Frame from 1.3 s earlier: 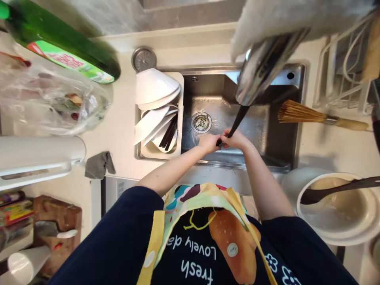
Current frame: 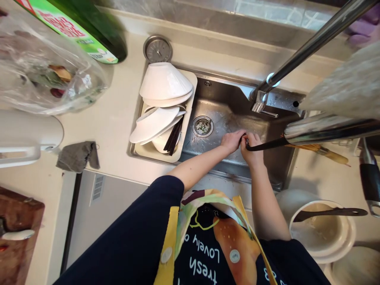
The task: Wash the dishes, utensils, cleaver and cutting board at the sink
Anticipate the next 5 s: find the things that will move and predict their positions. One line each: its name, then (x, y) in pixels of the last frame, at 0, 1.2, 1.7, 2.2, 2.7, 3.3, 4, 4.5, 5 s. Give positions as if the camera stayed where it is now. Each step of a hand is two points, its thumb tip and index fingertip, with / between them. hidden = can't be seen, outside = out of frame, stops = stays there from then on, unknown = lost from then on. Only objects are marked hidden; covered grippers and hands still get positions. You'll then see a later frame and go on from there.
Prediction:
pull-out faucet spray head: (243, 140) (241, 146) (243, 145) (263, 155) (253, 167) (222, 159) (213, 140) (234, 137) (254, 136)
left hand: (243, 138)/(247, 134) (238, 148)/(242, 142) (241, 144)/(246, 138) (265, 157)/(271, 146) (254, 175)/(256, 169) (220, 165)/(223, 158) (210, 137)/(211, 133) (231, 138)/(237, 130) (247, 143)/(251, 137)
right hand: (244, 139)/(242, 139) (242, 145)/(241, 147) (245, 143)/(243, 145) (262, 153)/(262, 149) (256, 163)/(255, 163) (225, 155)/(226, 159) (216, 136)/(214, 139) (238, 134)/(237, 133) (252, 137)/(261, 134)

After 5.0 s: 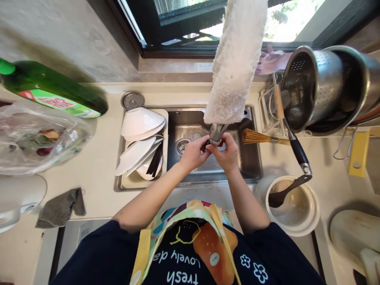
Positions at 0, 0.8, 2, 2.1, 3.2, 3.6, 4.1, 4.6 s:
left hand: (210, 149)/(212, 144) (216, 151)/(214, 137) (194, 169)/(195, 163) (194, 170)/(195, 163) (188, 170)/(189, 165) (187, 171)/(188, 166) (183, 153)/(179, 149) (184, 149)/(180, 146)
right hand: (207, 143)/(214, 139) (221, 135)/(221, 129) unknown

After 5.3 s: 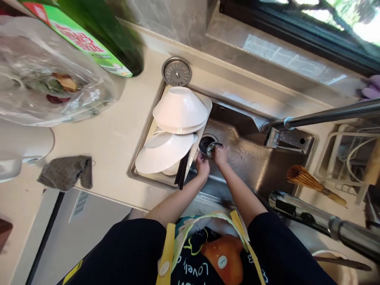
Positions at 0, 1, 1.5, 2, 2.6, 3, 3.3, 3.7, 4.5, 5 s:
perforated metal drain strainer basket: (214, 150) (218, 197) (221, 206) (229, 206) (229, 196) (227, 198) (229, 210) (231, 218) (13, 186) (43, 167)
clear plastic bag of food scraps: (52, 81) (52, 81) (44, 77) (53, 115) (81, 165) (88, 161) (59, 174) (73, 167) (47, 187) (26, 187)
used mesh strainer liner with food debris: (213, 150) (218, 195) (222, 203) (229, 203) (229, 193) (228, 195) (230, 206) (232, 214) (26, 180) (51, 164)
left hand: (206, 160)/(201, 153) (148, 215)/(159, 202) (86, 110)/(84, 103) (104, 161)/(108, 157) (93, 201)/(99, 183) (62, 204)/(64, 190) (107, 179)/(114, 155) (74, 179)/(69, 158) outside/(17, 181) (13, 181)/(32, 176)
right hand: (214, 151)/(214, 150) (222, 196)/(222, 193) (222, 207)/(224, 202) (230, 205)/(231, 201) (230, 195)/(232, 193) (229, 197)/(230, 195) (229, 207)/(230, 205) (231, 215)/(232, 214) (33, 183)/(47, 169) (57, 165)/(67, 157)

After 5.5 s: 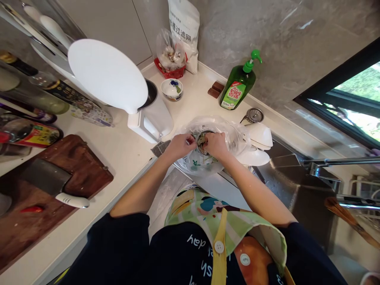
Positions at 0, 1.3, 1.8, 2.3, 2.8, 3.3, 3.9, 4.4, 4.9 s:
perforated metal drain strainer basket: (204, 142) (202, 141) (203, 142) (196, 135) (196, 135) (196, 137) stops
used mesh strainer liner with food debris: (203, 142) (202, 144) (203, 146) (207, 148) (209, 154) stops
left hand: (195, 145)/(195, 146) (197, 144)/(196, 143) (196, 144)/(196, 143) (188, 137)/(188, 136) (187, 136)/(188, 135) (187, 139)/(187, 137) (187, 141)/(188, 139) stops
right hand: (206, 143)/(206, 142) (204, 137)/(200, 137) (206, 141)/(203, 141) (218, 154)/(215, 154) (221, 153)/(214, 146) (219, 149)/(214, 143) (217, 144)/(217, 144) (219, 145)/(216, 149) (217, 141)/(216, 148)

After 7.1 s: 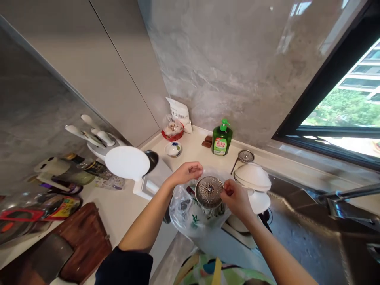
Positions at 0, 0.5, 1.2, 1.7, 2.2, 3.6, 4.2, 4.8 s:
perforated metal drain strainer basket: (210, 191) (205, 161) (194, 139) (193, 141) (196, 142) (198, 142) (241, 161) (350, 268)
clean white mesh strainer liner: hidden hidden hidden hidden hidden (172, 98) (250, 130) (347, 252)
left hand: (203, 169)/(201, 171) (182, 115)/(182, 110) (180, 109)/(182, 109) (175, 102)/(175, 103) unknown
right hand: (224, 192)/(225, 192) (216, 162)/(220, 163) (202, 139)/(205, 139) (201, 141)/(204, 141) (204, 142)/(207, 141) (207, 143)/(209, 142) (254, 169)/(258, 170) outside

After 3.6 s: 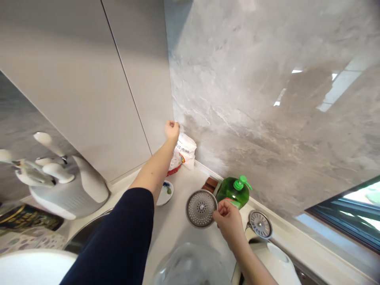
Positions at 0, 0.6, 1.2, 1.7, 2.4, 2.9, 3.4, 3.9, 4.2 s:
perforated metal drain strainer basket: (201, 208) outside hidden hidden hidden hidden hidden hidden hidden
clean white mesh strainer liner: (178, 129) outside hidden hidden hidden hidden hidden hidden hidden
left hand: (177, 124)/(177, 123) outside/(360, 281) unknown
right hand: (215, 214)/(219, 214) outside unknown

